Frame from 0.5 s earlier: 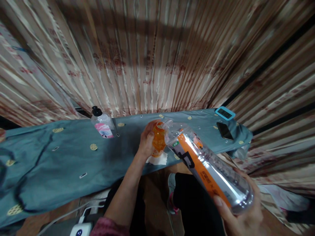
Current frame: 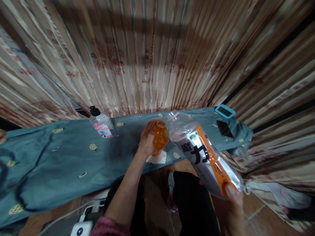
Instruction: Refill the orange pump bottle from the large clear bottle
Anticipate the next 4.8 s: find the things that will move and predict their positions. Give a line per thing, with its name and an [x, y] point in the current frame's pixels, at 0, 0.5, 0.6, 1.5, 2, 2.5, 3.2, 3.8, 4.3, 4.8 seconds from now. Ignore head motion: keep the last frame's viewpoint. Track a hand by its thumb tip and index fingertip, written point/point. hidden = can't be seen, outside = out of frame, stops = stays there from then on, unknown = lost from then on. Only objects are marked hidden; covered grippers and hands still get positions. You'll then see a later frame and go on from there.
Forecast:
large clear bottle with orange label: [205, 157] [209, 155] [201, 157] [119, 158] [109, 137] [111, 143] stops
orange pump head with white tube: hidden hidden hidden [188, 134] [188, 134] [188, 134] [188, 134] [189, 136] [213, 132] outside
left hand: [154, 129]/[161, 123] [148, 127]/[151, 117] [144, 138]/[148, 122] [134, 164]/[121, 159] [124, 147]/[108, 144] [125, 159]/[98, 153] [171, 141]/[140, 117] [171, 144]/[147, 123] stops
right hand: [223, 181]/[215, 163] [238, 186]/[213, 165] [229, 184]/[204, 167] [168, 184]/[157, 170] [183, 180]/[180, 168] [188, 173]/[185, 163] [187, 141]/[190, 134] [187, 140]/[189, 137] unknown

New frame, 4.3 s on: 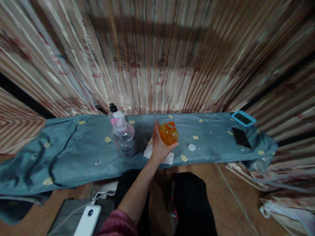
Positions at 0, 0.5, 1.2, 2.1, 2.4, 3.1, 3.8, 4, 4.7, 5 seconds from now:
orange pump head with white tube: [226, 137] outside [200, 99] [173, 118] stops

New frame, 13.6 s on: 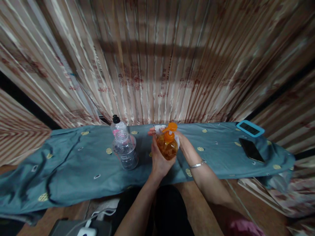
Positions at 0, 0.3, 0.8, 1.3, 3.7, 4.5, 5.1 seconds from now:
orange soap bottle: [168, 146] [167, 146] [167, 146] [166, 146] [166, 145] [167, 146] [184, 143]
orange pump head with white tube: [171, 132] [171, 133] [170, 130] [169, 127] [169, 126] [170, 125] [194, 117]
white paper tissue: [161, 130] [155, 130] [170, 135] [171, 150] [164, 168] [167, 165] [169, 163]
right hand: [157, 124]/[152, 129] [149, 124]/[148, 130] [164, 137]/[168, 130] [162, 148]/[169, 143] [154, 182]/[155, 164] [163, 145]/[165, 141] [179, 140]/[180, 138]

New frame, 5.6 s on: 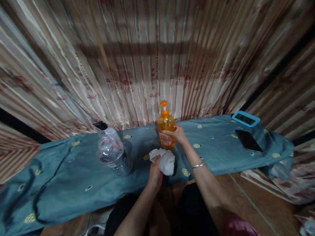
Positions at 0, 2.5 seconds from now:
orange soap bottle: [167, 130] [176, 123]
orange pump head with white tube: [164, 109] [182, 105]
white paper tissue: [163, 159] [154, 166]
left hand: [159, 154]/[162, 152] [149, 171]/[147, 163]

